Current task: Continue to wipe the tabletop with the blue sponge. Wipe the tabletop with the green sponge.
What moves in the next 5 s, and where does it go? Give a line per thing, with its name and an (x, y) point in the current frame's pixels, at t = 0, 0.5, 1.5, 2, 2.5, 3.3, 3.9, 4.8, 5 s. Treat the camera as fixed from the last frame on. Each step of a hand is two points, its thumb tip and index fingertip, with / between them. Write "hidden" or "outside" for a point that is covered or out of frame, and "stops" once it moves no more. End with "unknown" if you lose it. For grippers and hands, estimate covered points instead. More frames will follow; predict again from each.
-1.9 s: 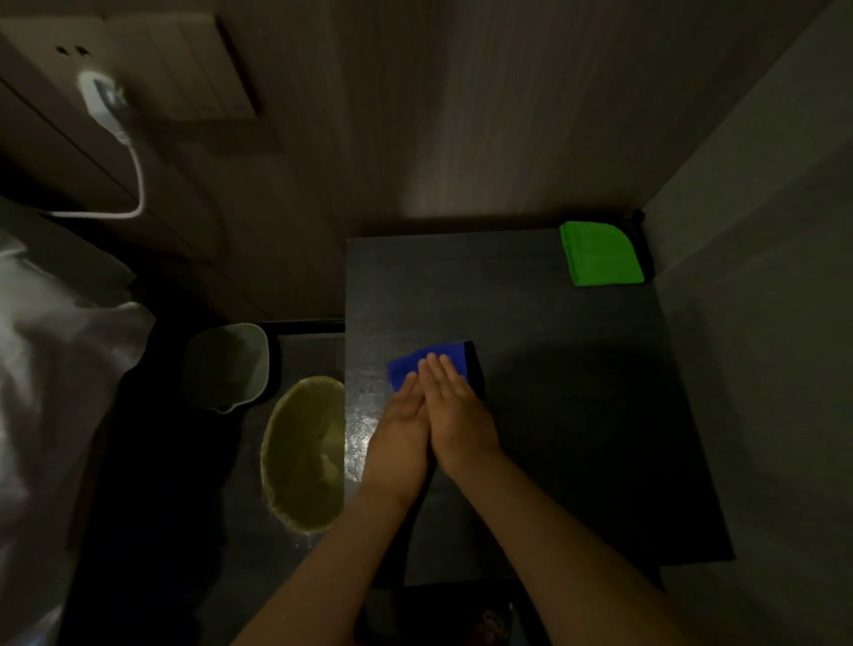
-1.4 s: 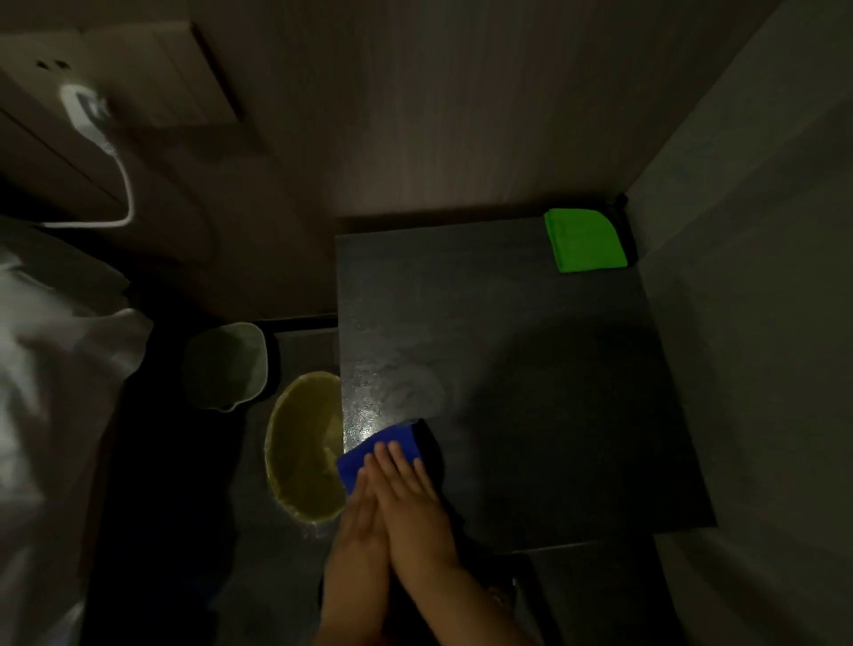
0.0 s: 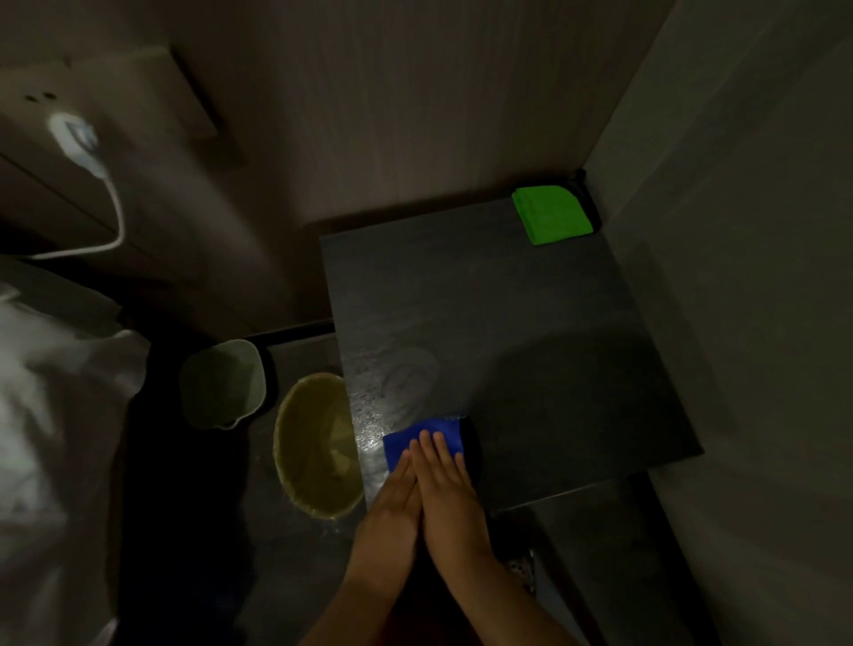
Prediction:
blue cleaning sponge cloth: (425, 448) (440, 392) (481, 277) (476, 279) (541, 223) (555, 204) (542, 218) (549, 209) (549, 209)
green cleaning sponge cloth: (552, 214) (552, 214) (552, 214) (552, 214) (552, 214) (524, 203) (477, 215) (395, 262) (391, 264)
left hand: (432, 493)/(424, 442) (448, 435)/(446, 388) (453, 257)/(450, 244) (455, 264)/(448, 247) (518, 206)/(519, 198) (523, 192)/(528, 191) (439, 196)/(435, 190) (388, 276)/(370, 246) (401, 288)/(383, 260)
right hand: (417, 512)/(414, 450) (442, 416)/(434, 371) (503, 255)/(506, 250) (496, 247)/(490, 225) (569, 191)/(576, 176) (588, 179)/(581, 161) (576, 191)/(581, 166) (408, 270)/(395, 238) (393, 288)/(382, 254)

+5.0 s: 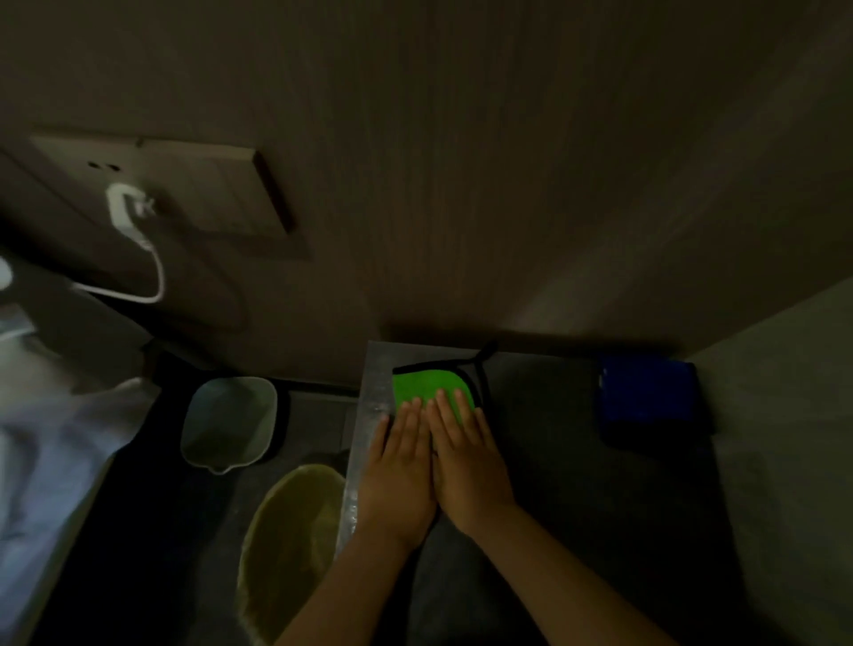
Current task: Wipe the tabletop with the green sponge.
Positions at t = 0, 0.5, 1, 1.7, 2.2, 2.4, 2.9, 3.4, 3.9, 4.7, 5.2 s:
green cleaning sponge cloth: (435, 402) (380, 386) (438, 358) (545, 390) (569, 432) (593, 492) (741, 531) (606, 557) (614, 517) outside outside
left hand: (436, 452)/(427, 401) (374, 437)/(378, 384) (433, 392)/(435, 345) (524, 429)/(528, 376) (540, 475)/(545, 417) (565, 531)/(566, 469) (699, 562)/(699, 503) (559, 582)/(568, 518) (571, 535)/(582, 476) outside/(697, 602) outside/(603, 597)
right hand: (428, 437)/(429, 390) (373, 438)/(380, 382) (430, 402)/(437, 351) (514, 431)/(533, 378) (530, 473)/(549, 416) (553, 529)/(568, 468) (666, 562)/(701, 502) (546, 584)/(576, 520) (561, 541)/(585, 477) outside/(703, 604) outside/(604, 594)

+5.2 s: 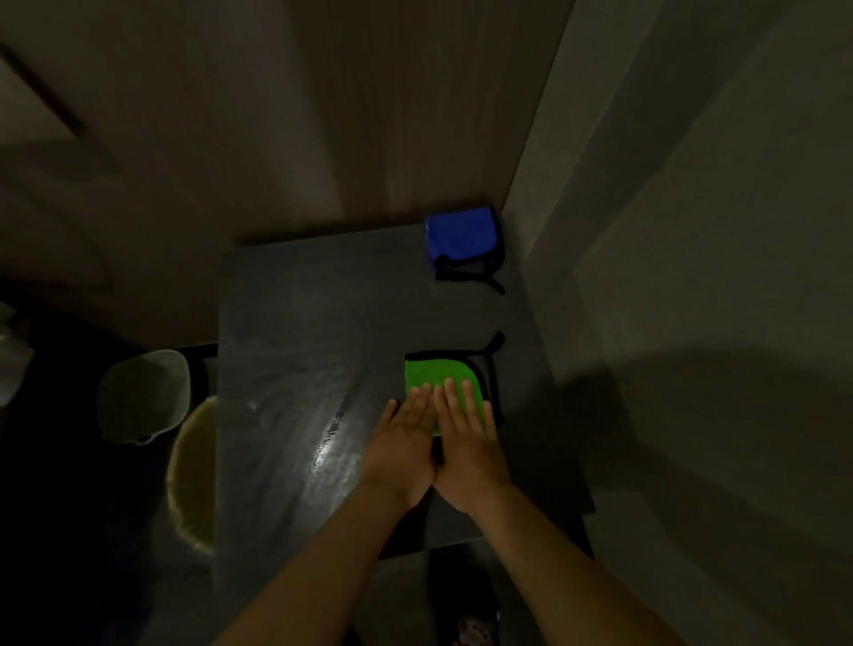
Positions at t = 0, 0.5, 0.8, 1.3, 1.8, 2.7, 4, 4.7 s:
green cleaning sponge cloth: (444, 389) (525, 409) (490, 432) (478, 453) (541, 471) (441, 495) (284, 532) (246, 530)
left hand: (434, 435)/(437, 381) (523, 458)/(522, 402) (480, 481)/(484, 426) (478, 505)/(472, 448) (537, 528)/(536, 467) (439, 557)/(430, 499) (267, 632)/(277, 582) (240, 612)/(246, 559)
right hand: (431, 440)/(439, 381) (510, 467)/(522, 404) (473, 489)/(488, 425) (470, 507)/(479, 445) (520, 539)/(539, 470) (432, 558)/(434, 489) (273, 603)/(275, 524) (246, 591)/(241, 520)

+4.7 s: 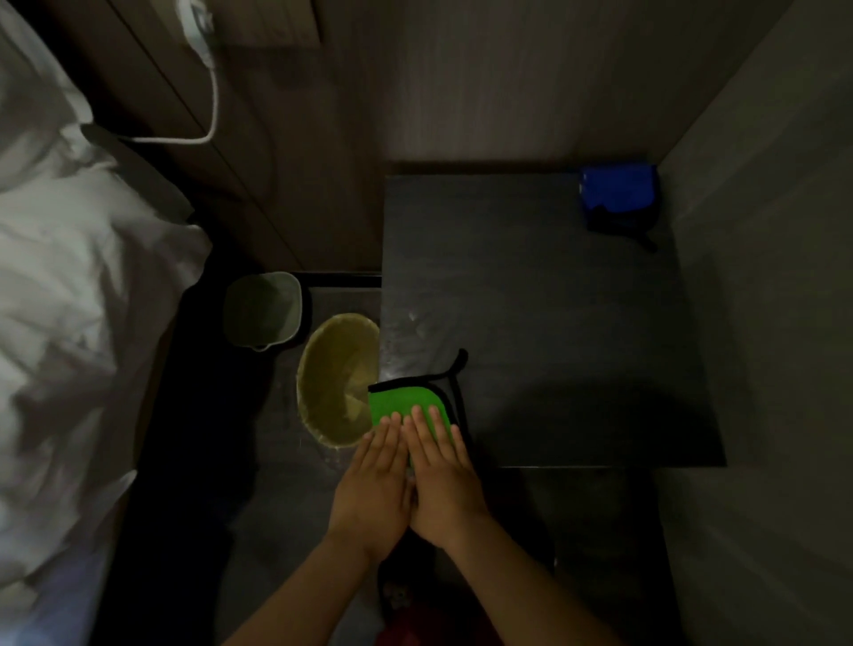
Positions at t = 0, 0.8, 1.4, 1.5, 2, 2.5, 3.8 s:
green cleaning sponge cloth: (411, 417) (519, 358) (400, 351) (400, 351) (481, 331) (476, 300) (476, 236)
left hand: (411, 477)/(405, 442) (514, 405)/(511, 358) (398, 400)/(397, 349) (399, 399)/(397, 350) (480, 373)/(479, 328) (470, 341)/(472, 300) (476, 272)/(472, 235)
right hand: (408, 466)/(407, 408) (496, 414)/(515, 357) (382, 407)/(396, 348) (384, 406)/(396, 347) (464, 385)/(481, 331) (457, 351)/(474, 299) (466, 283)/(472, 235)

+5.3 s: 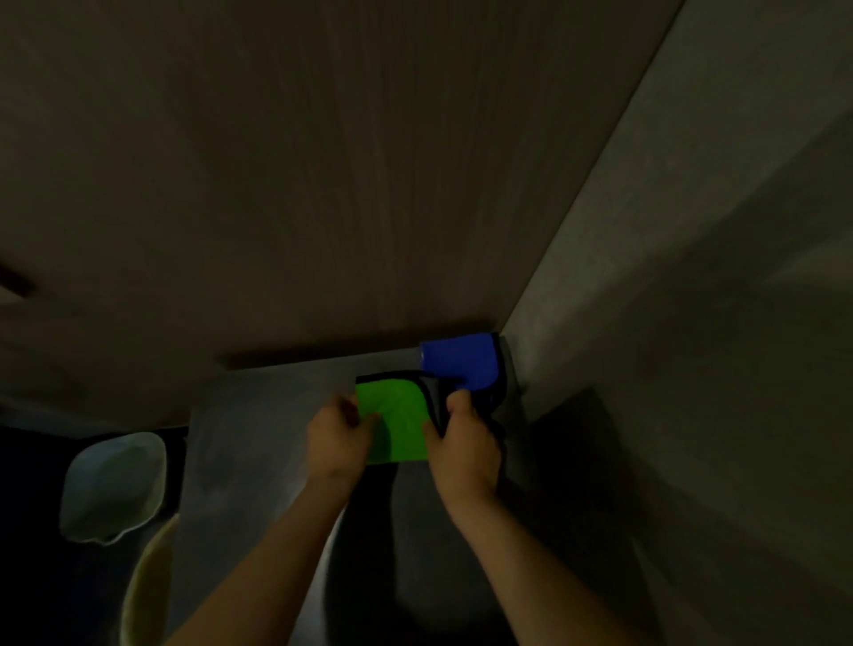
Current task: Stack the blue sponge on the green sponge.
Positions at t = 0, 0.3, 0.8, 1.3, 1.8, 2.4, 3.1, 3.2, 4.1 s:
blue cleaning sponge cloth: (461, 364) (461, 364) (430, 355) (424, 350) (405, 327) (449, 361) (456, 366) (460, 362) (457, 358)
green cleaning sponge cloth: (396, 418) (457, 383) (469, 371) (469, 372) (454, 385) (458, 415) hidden hidden hidden
left hand: (374, 414)/(362, 412) (412, 379)/(427, 372) (444, 360)/(429, 365) (439, 360)/(441, 357) (391, 328)/(408, 312) (426, 340)/(435, 345) (440, 377)/(433, 378) (447, 376)/(435, 373) (465, 395)/(461, 356)
right hand: (426, 415)/(447, 398) (489, 377)/(505, 361) (504, 371)/(511, 350) (503, 374)/(512, 357) (484, 388)/(503, 372) (474, 363)/(492, 347) (490, 383)/(506, 371) (499, 378)/(512, 366) (451, 408)/(459, 360)

